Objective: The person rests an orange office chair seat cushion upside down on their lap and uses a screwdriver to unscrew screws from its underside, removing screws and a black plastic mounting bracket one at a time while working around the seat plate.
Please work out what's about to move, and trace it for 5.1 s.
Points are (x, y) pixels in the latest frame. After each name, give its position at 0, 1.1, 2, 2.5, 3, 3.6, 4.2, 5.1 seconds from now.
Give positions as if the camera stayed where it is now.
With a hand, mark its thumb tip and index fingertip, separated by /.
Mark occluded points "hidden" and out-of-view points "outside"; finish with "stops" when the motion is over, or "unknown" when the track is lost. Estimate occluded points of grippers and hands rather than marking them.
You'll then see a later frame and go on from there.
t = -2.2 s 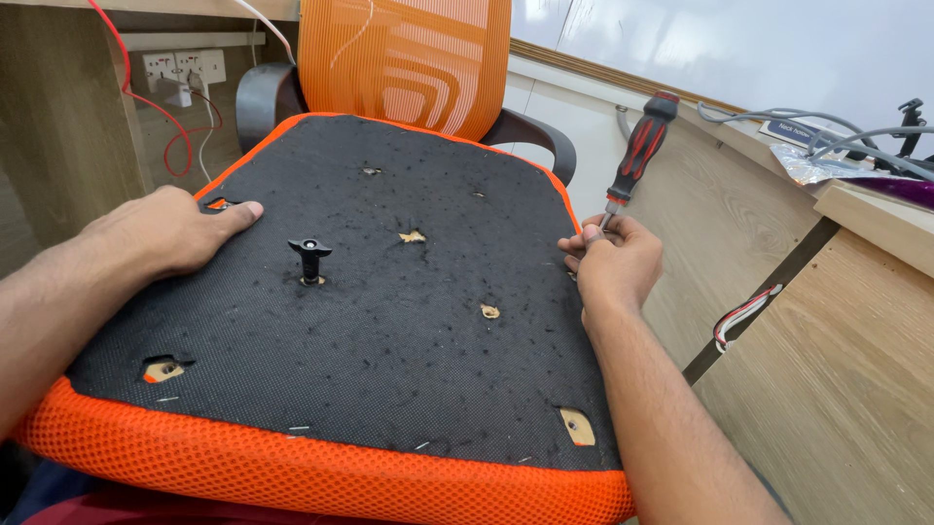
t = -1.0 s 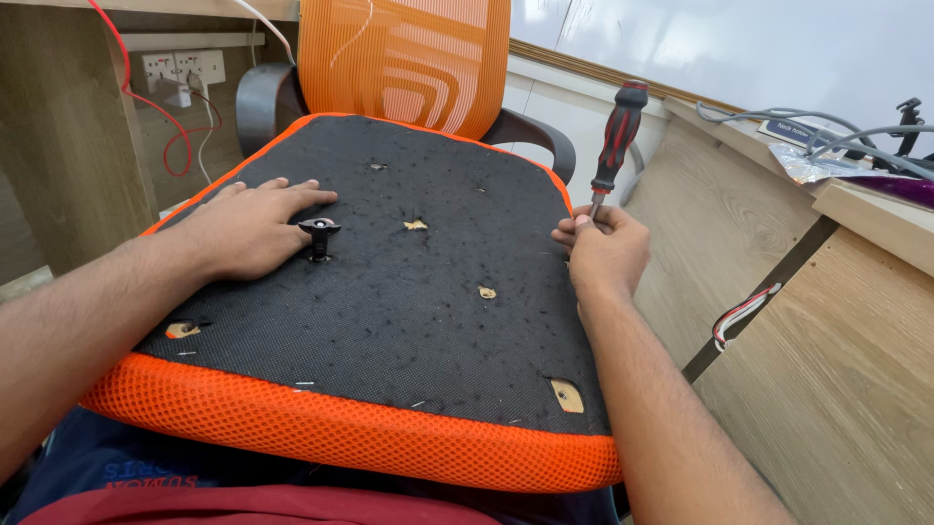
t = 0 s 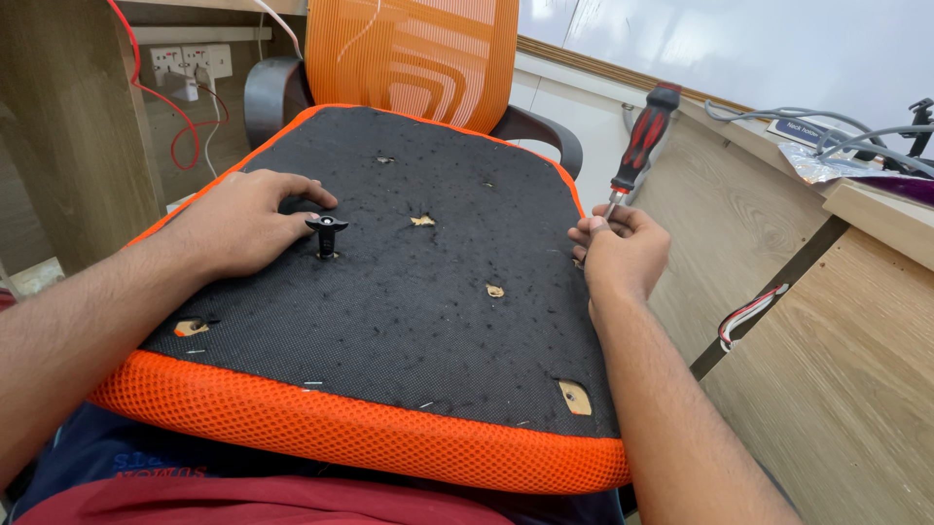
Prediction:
red and black screwdriver: (636, 156) (636, 154) (633, 151) (608, 149) (634, 152) (635, 159) (658, 162) (675, 179)

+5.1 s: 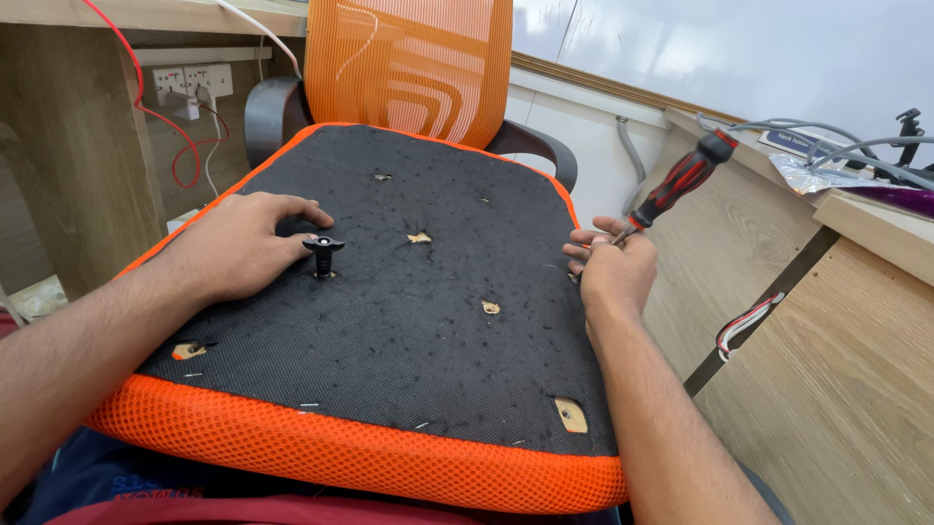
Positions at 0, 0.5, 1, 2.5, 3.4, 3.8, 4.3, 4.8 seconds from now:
red and black screwdriver: (665, 194) (658, 183) (643, 178) (644, 184) (644, 183) (643, 180) (638, 178) (627, 176)
right hand: (604, 236)/(594, 225) (600, 236)/(588, 230) (597, 238)/(587, 231) (607, 242)/(603, 230) (600, 240)/(604, 237) (596, 241)/(611, 240) (597, 240)/(603, 235) (595, 238)/(597, 231)

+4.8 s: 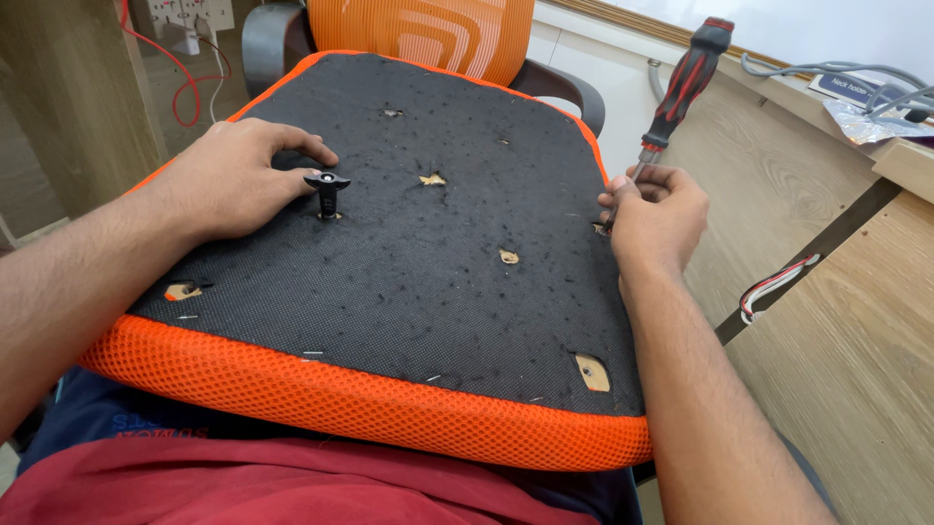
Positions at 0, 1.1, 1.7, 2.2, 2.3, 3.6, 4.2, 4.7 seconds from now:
orange chair seat cushion: (403, 257) (401, 257) (403, 256) (403, 256) (403, 256) (404, 258) (416, 261) (428, 265)
red and black screwdriver: (670, 111) (694, 122) (690, 116) (668, 112) (668, 111) (657, 109) (669, 111) (704, 120)
left hand: (315, 179)/(327, 162) (316, 179)/(326, 163) (317, 180)/(328, 164) (316, 179)/(326, 163) (316, 180)/(326, 164) (319, 180)/(329, 164) (330, 182)/(342, 165) (343, 184)/(358, 164)
right hand: (626, 182)/(629, 176) (635, 184)/(630, 174) (635, 181)/(631, 174) (628, 182)/(629, 172) (626, 186)/(631, 175) (621, 185)/(630, 180) (634, 189)/(643, 183) (657, 201)/(655, 188)

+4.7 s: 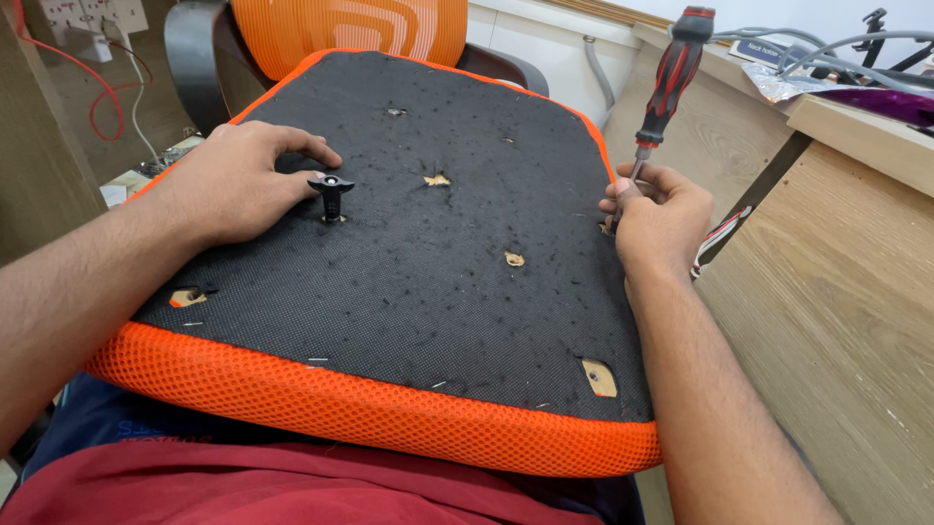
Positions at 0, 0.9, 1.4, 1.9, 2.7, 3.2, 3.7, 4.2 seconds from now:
red and black screwdriver: (661, 105) (676, 106) (670, 101) (686, 104) (738, 143) (714, 118) (765, 127) (683, 107)
right hand: (623, 184)/(621, 173) (629, 180)/(624, 176) (625, 180)/(621, 173) (637, 182)/(634, 175) (655, 183)/(651, 174) (648, 187)/(645, 176) (665, 176)/(677, 173) (593, 158)/(599, 155)

